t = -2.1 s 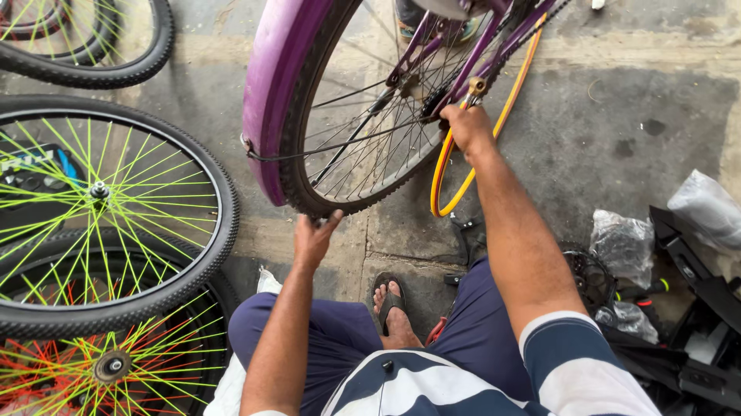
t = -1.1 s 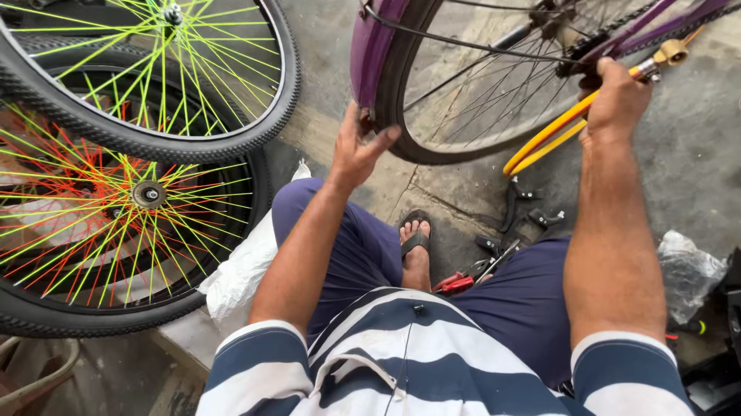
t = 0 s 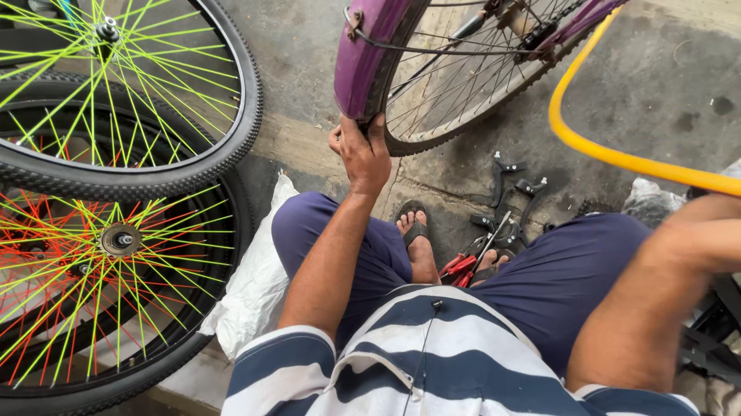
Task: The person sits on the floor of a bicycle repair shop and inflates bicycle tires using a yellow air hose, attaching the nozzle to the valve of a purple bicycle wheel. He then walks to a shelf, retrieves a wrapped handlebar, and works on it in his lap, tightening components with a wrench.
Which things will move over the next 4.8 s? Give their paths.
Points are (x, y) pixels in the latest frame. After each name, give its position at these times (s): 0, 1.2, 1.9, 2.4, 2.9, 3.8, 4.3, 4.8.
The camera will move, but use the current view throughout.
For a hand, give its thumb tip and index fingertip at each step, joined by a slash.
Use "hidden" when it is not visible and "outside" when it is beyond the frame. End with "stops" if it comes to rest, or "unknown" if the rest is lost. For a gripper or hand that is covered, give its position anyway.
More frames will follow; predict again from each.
yellow air hose with brass nozzle: (567, 135) (498, 130) (609, 183) (635, 161) (516, 139) (501, 140) (501, 141) (506, 135)
purple bicycle: (486, 29) (500, 20) (502, 26) (512, 20) (494, 36) (495, 35) (500, 35) (501, 18)
left hand: (381, 116)/(365, 106) (374, 72)/(400, 75) (354, 95)/(366, 86) (339, 69)/(365, 62) (359, 74)/(378, 69) (373, 77)/(402, 74) (373, 76)/(394, 80) (376, 71)/(396, 71)
right hand: (732, 182)/(709, 183) (434, 104)/(417, 124) outside outside (430, 117)/(448, 125) (396, 112)/(413, 131) (397, 113)/(412, 131) (398, 108)/(415, 123)

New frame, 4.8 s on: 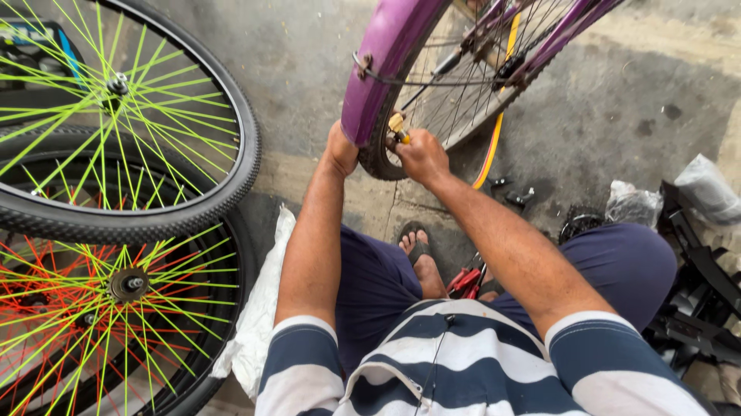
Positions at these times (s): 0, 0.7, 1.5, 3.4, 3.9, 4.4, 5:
yellow air hose with brass nozzle: (492, 150) (492, 143) (488, 146) (528, 164) stops
purple bicycle: (475, 52) (478, 47) (475, 55) (440, 71) stops
left hand: (367, 105)/(385, 104) (367, 99)/(384, 100) (363, 141)/(357, 120) (285, 257)/(280, 245) (391, 394)/(394, 371) outside/(397, 376) (404, 382)/(414, 341)
right hand: (389, 137)/(405, 149) (386, 134)/(403, 149) (420, 137)/(429, 148) (737, 13)/outside unknown

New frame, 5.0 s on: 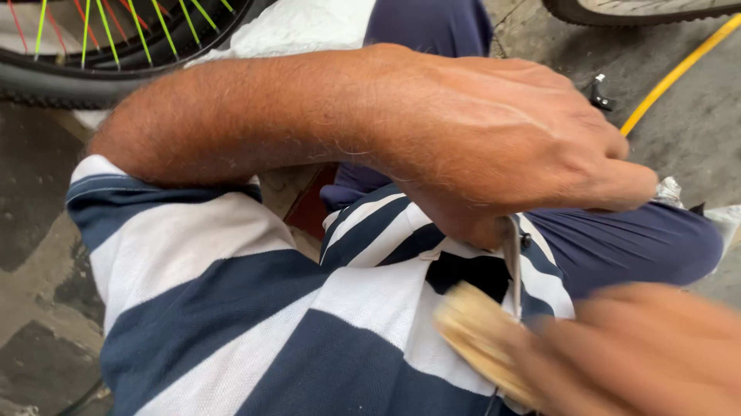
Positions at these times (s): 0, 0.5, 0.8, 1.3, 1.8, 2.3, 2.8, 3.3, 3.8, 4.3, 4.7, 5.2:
left hand: (495, 227)/(587, 197) (405, 217)/(430, 207) (414, 189)/(411, 186) (393, 199)/(421, 194) (422, 41)/(446, 1) (568, 110)/(582, 87) outside outside outside outside outside outside
right hand: (526, 368)/(523, 334) (382, 295)/(387, 285) (344, 254)/(355, 245) (478, 235)/(484, 218) (599, 272)/(635, 255) (584, 293)/(605, 268) (647, 408)/(636, 373) outside (214, 368)/(198, 328) outside outside outside

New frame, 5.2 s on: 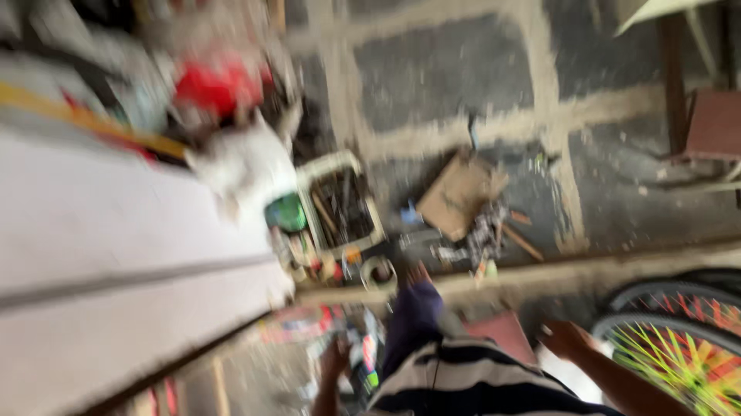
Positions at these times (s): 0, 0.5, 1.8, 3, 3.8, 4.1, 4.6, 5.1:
left hand: (361, 331)/(341, 317) (322, 203)/(317, 197) outside outside outside outside outside outside
right hand: (527, 322)/(531, 303) (510, 252)/(516, 244) (546, 9)/(552, 22) outside outside outside outside outside

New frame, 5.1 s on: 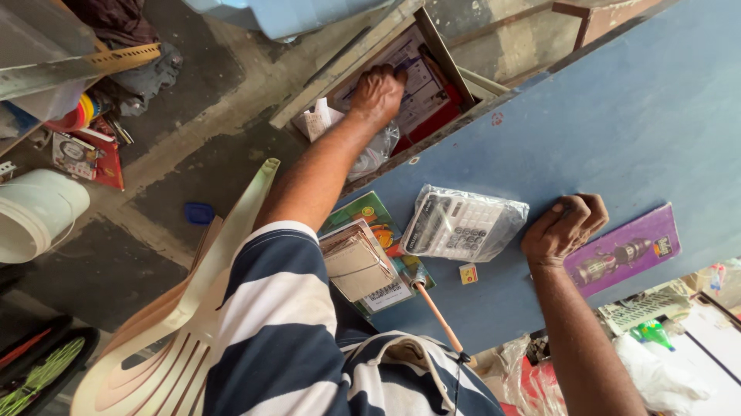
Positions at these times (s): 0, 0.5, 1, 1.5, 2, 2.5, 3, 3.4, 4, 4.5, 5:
metal desk drawer: (394, 98) (394, 98) (394, 98) (394, 98) (394, 98) (411, 115) hidden hidden hidden hidden hidden
gold-colored coin: hidden (411, 86) (387, 88) (395, 94) (384, 78) (423, 210) (456, 318) (478, 390) hidden hidden hidden
left hand: (399, 75)/(404, 65) (420, 78)/(422, 66) (379, 86)/(385, 75) (384, 95)/(390, 87) (379, 80)/(379, 69) (414, 100)/(412, 89) (329, 264)/(327, 244) (468, 397)/(471, 387) (568, 394)/(570, 379) outside outside
right hand: (562, 204)/(565, 199) (560, 203)/(564, 198) (561, 202)/(564, 197) (559, 202)/(564, 195) (557, 201)/(562, 194) (555, 197)/(565, 189) (555, 229)/(568, 226) outside/(504, 410) (579, 383)/(582, 379) (591, 381)/(586, 378) outside

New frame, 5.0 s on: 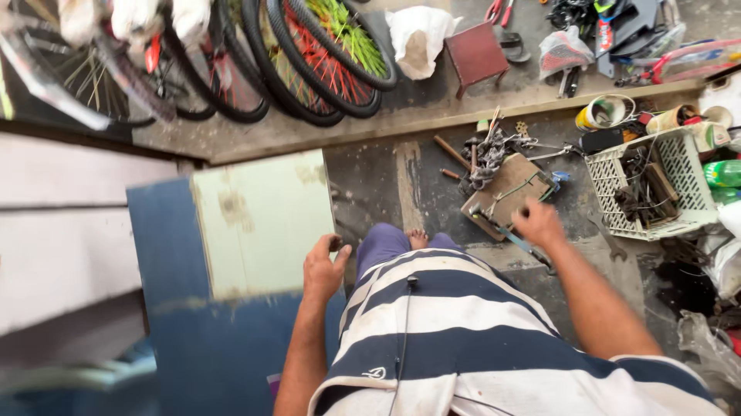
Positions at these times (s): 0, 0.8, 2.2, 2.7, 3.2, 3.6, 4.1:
gold-colored coin: hidden (497, 54) outside hidden hidden hidden hidden
left hand: (350, 248)/(340, 239) (318, 71)/(311, 65) unknown
right hand: (507, 210)/(517, 207) (494, 58)/(503, 54) outside unknown

